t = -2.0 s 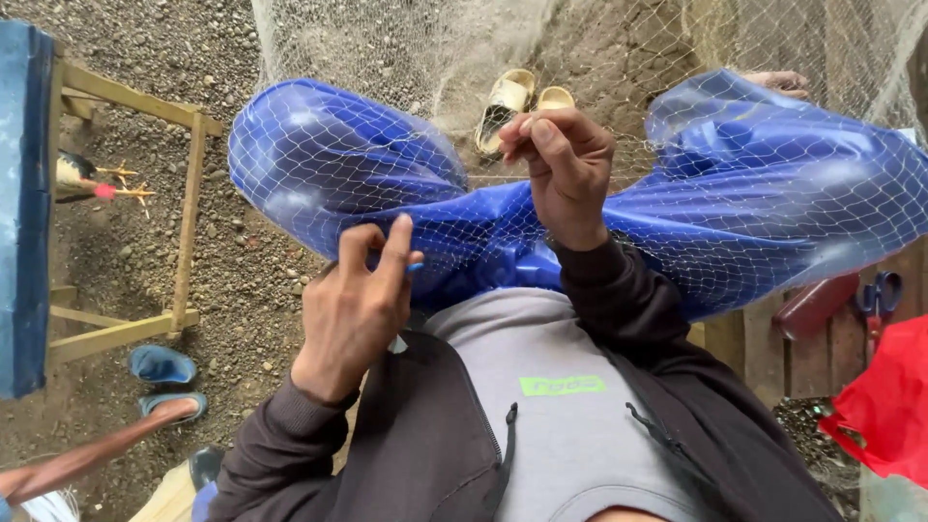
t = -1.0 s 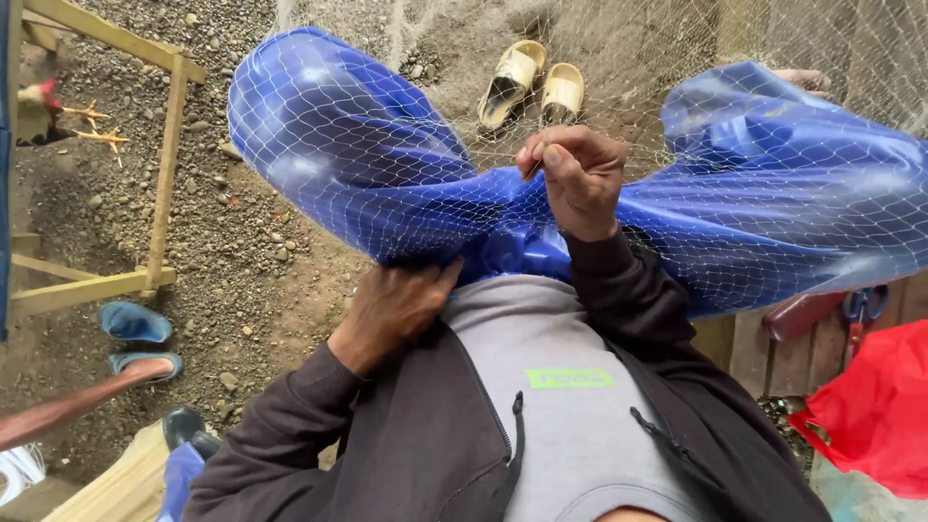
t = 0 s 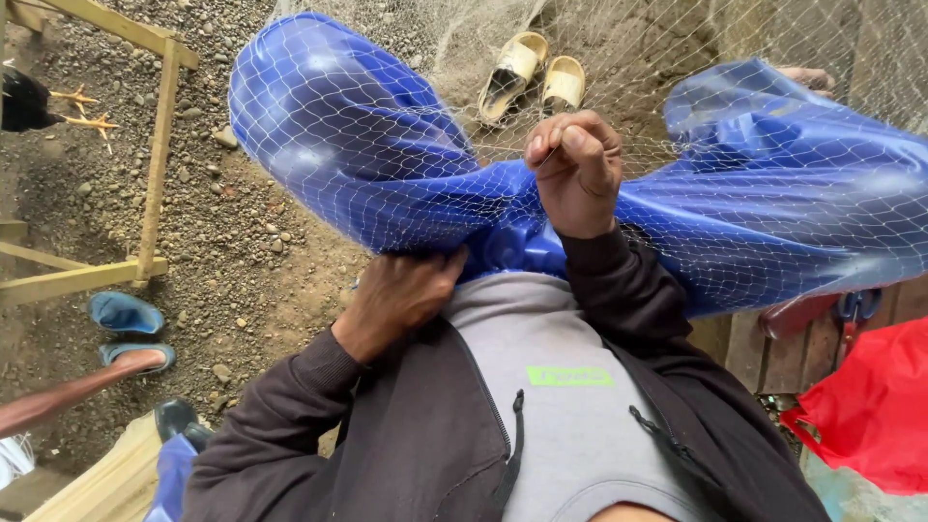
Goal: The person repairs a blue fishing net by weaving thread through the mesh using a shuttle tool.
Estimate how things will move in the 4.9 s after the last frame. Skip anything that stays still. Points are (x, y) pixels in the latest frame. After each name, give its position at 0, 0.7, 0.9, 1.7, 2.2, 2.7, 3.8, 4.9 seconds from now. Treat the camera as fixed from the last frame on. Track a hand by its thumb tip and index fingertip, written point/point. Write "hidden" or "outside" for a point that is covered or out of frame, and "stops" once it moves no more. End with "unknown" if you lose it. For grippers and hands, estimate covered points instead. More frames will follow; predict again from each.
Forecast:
blue netting shuttle: hidden (489, 308) (473, 295) (367, 211) (568, 43) (633, 95) (605, 348) (612, 123)
fine mesh fishing net: (508, 177) (537, 176) (544, 175) (547, 170) (576, 193) (681, 186) (551, 174) (576, 177)
left hand: (442, 267)/(465, 249) (487, 278)/(516, 251) (482, 290)/(524, 263) (414, 174)/(464, 168) (604, 27)/(642, 38) (668, 155)/(687, 183) (617, 303)/(649, 279) (591, 119)/(599, 100)
right hand: (574, 130)/(560, 137) (627, 112)/(646, 53) (618, 147)/(638, 120) (582, 146)/(579, 137) (568, 155)/(561, 157) (573, 163)/(573, 144) (619, 122)/(614, 113) (642, 116)/(635, 114)

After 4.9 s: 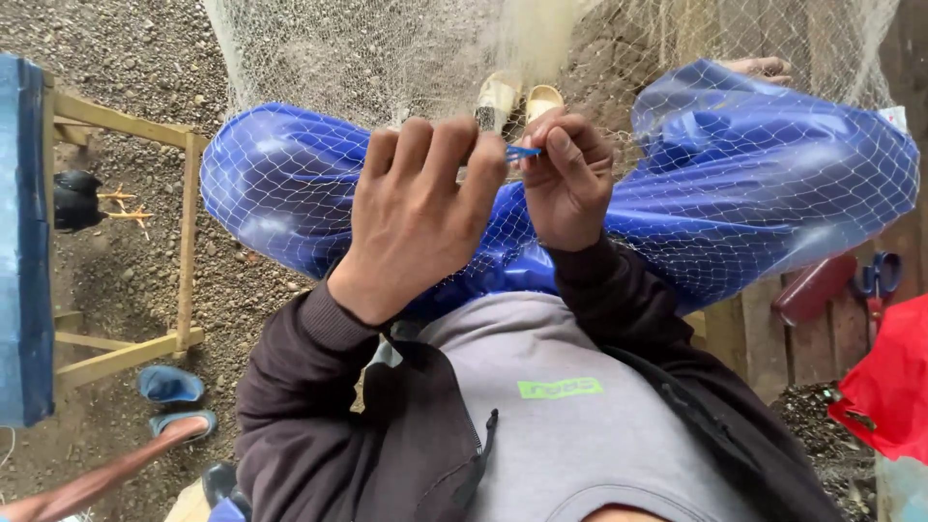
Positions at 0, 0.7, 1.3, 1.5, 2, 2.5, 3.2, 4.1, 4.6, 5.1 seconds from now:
blue netting shuttle: (510, 152) (532, 148) (535, 135) (458, 91) (539, 158) (437, 304) (541, 336) (551, 327) (553, 325) (503, 336)
fine mesh fishing net: (508, 200) (508, 215) (624, 198) (623, 199) (478, 175) (490, 199) (479, 200) (484, 200) stops
left hand: (494, 151)/(490, 136) (518, 143)/(527, 137) (610, 148)/(614, 121) (558, 178)/(551, 162) (572, 231)/(590, 236) (452, 293)/(450, 246) (545, 297)/(580, 256) (552, 285)/(588, 248) (549, 284)/(587, 248) (506, 285)/(535, 235)
right hand: (555, 136)/(547, 136) (550, 164)/(540, 160) (558, 156)/(547, 134) (536, 150)/(532, 155) (540, 147)/(527, 144) (526, 146)/(513, 150) (565, 171)/(551, 185) (557, 170)/(544, 172) (555, 172)/(544, 173) (582, 157)/(561, 154)

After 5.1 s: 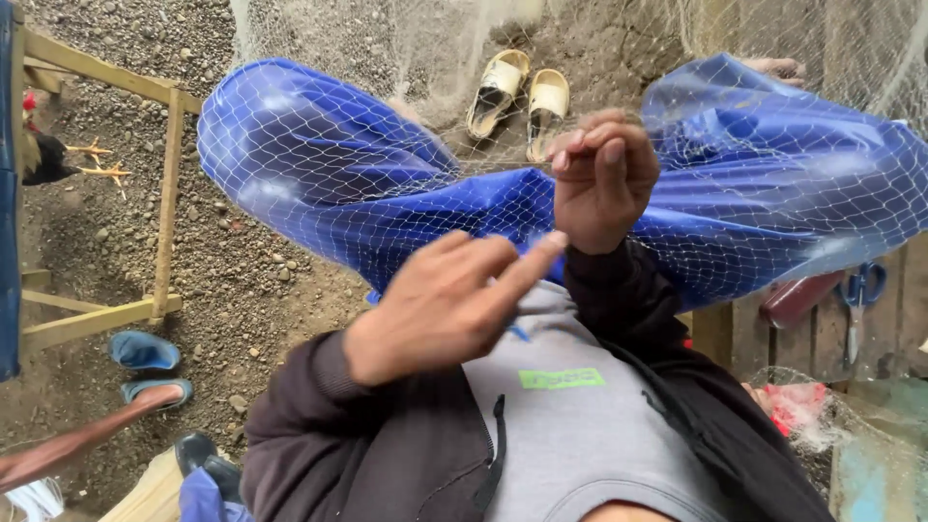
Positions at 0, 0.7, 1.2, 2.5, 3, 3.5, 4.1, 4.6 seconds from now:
blue netting shuttle: (516, 332) (465, 201) (581, 136) (422, 117) (481, 144) (510, 184) (469, 336) (508, 326)
fine mesh fishing net: (508, 186) (530, 212) (635, 189) (658, 194) (528, 157) (503, 166) (508, 188) (504, 191)
left hand: (523, 279)/(560, 230) (521, 191)/(543, 144) (557, 144)/(570, 114) (566, 167)/(565, 164) (577, 216)/(563, 226) (605, 263)/(595, 275) (518, 344)/(528, 332) (504, 301)/(535, 276)
right hand: (612, 152)/(589, 147) (602, 143)/(583, 149) (574, 158)/(569, 144) (581, 133)/(574, 132) (575, 132)/(558, 143) (571, 133)/(556, 147) (577, 136)/(565, 131) (554, 157)/(545, 158)

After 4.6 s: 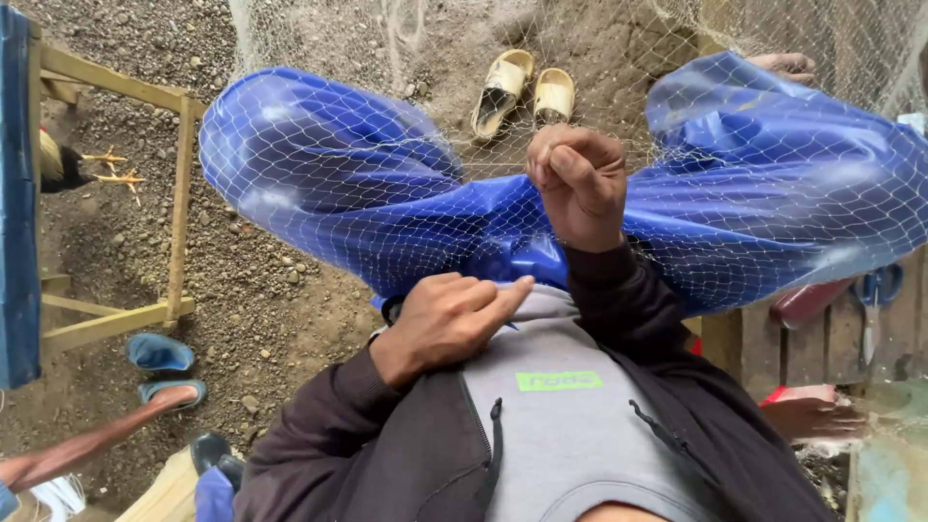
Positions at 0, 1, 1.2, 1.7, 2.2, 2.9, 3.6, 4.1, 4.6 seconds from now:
blue netting shuttle: (509, 325) (516, 275) (451, 245) (556, 149) (588, 142) (628, 158) (611, 148) (777, 75) outside
fine mesh fishing net: (505, 188) (511, 189) (521, 187) (534, 201) (452, 154) (448, 170) (508, 168) (530, 224) (534, 194)
left hand: (505, 299)/(536, 274) (529, 277)/(568, 247) (493, 258)/(527, 244) (511, 183)/(547, 139) (568, 167)/(575, 144) (590, 165)/(613, 153) (594, 214)/(589, 201) (743, 65)/(769, 24) (609, 158)/(629, 103)
right hand: (555, 153)/(546, 155) (649, 130)/(599, 126) (638, 125)/(614, 134) (603, 152)/(590, 146) (606, 164)/(602, 165) (651, 181)/(635, 197) (587, 175)/(595, 154) (624, 144)/(609, 129) (633, 122)/(628, 115)

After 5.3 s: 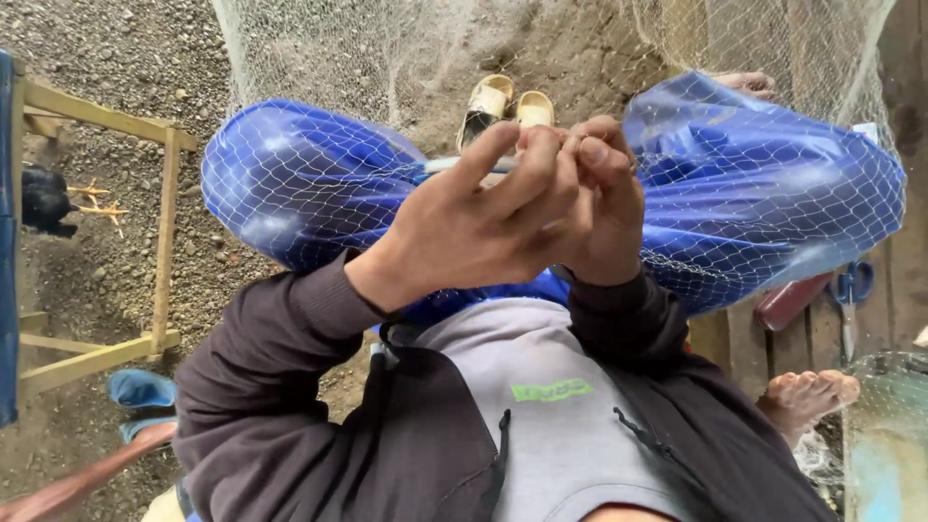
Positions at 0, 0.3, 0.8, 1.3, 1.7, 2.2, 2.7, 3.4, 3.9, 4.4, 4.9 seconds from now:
blue netting shuttle: (486, 164) (476, 181) (452, 193) (438, 339) (472, 324) (482, 321) (492, 318) (497, 331) (432, 307) (487, 111) (577, 339)
fine mesh fishing net: (645, 196) (652, 197) (489, 181) (500, 204) (493, 209) (484, 209) (489, 202) (490, 203) (514, 205) (532, 232) (524, 202)
left hand: (553, 177)/(568, 177) (559, 197)/(563, 205) (593, 247)/(599, 243) (486, 339)/(500, 330) (459, 306)/(480, 274) (470, 307)/(489, 279) (478, 299)/(512, 264) (482, 324)/(514, 284) (476, 304)/(506, 284) (560, 101)/(565, 104) (620, 362)/(633, 370)
right hand: (586, 158)/(573, 153) (588, 159)/(576, 163) (576, 162)/(565, 165) (564, 154)/(554, 155) (553, 164)/(544, 168) (538, 193)/(533, 198) (580, 153)/(568, 131) (541, 179)/(540, 179) (542, 172)/(539, 165) (543, 181)/(537, 176) (550, 178)/(545, 175)

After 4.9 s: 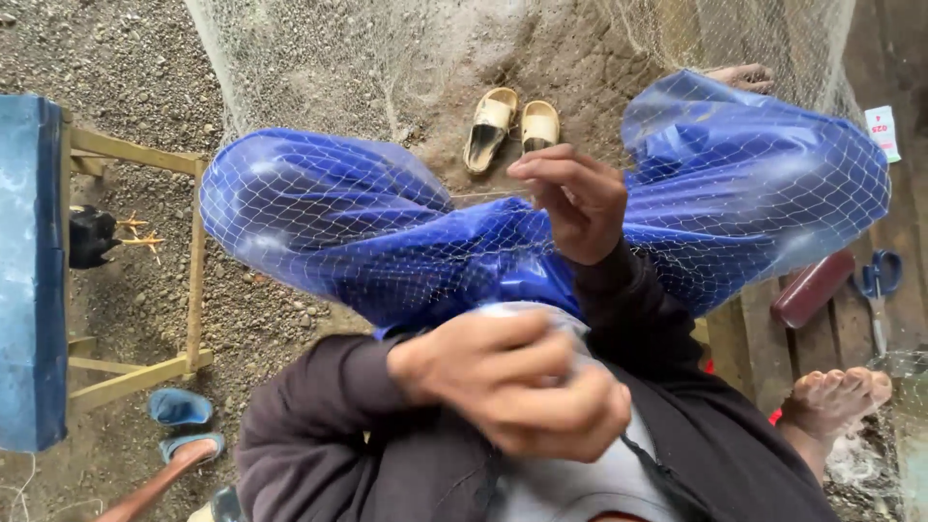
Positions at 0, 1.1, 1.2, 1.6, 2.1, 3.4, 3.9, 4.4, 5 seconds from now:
blue netting shuttle: (544, 341) (580, 348) (578, 349) (475, 295) (479, 164) hidden (451, 110) (492, 312) (505, 304)
fine mesh fishing net: (500, 207) (495, 207) (495, 208) (501, 205) (511, 215) (616, 203) (616, 205) (486, 208) (475, 205)
left hand: (590, 361)/(597, 369) (573, 297)/(605, 266) (569, 299)/(602, 268) (503, 274)/(531, 253) (485, 158)/(514, 134) (566, 154)/(576, 138) (557, 157)/(556, 160) (547, 397)/(540, 421) (487, 266)/(520, 224)
right hand: (524, 182)/(517, 180) (546, 174)/(543, 163) (543, 179)/(540, 163) (566, 157)/(552, 155) (552, 158)/(545, 152) (532, 157)/(541, 168) (529, 162)/(529, 148) (520, 161)/(514, 159) (524, 174)/(517, 172)

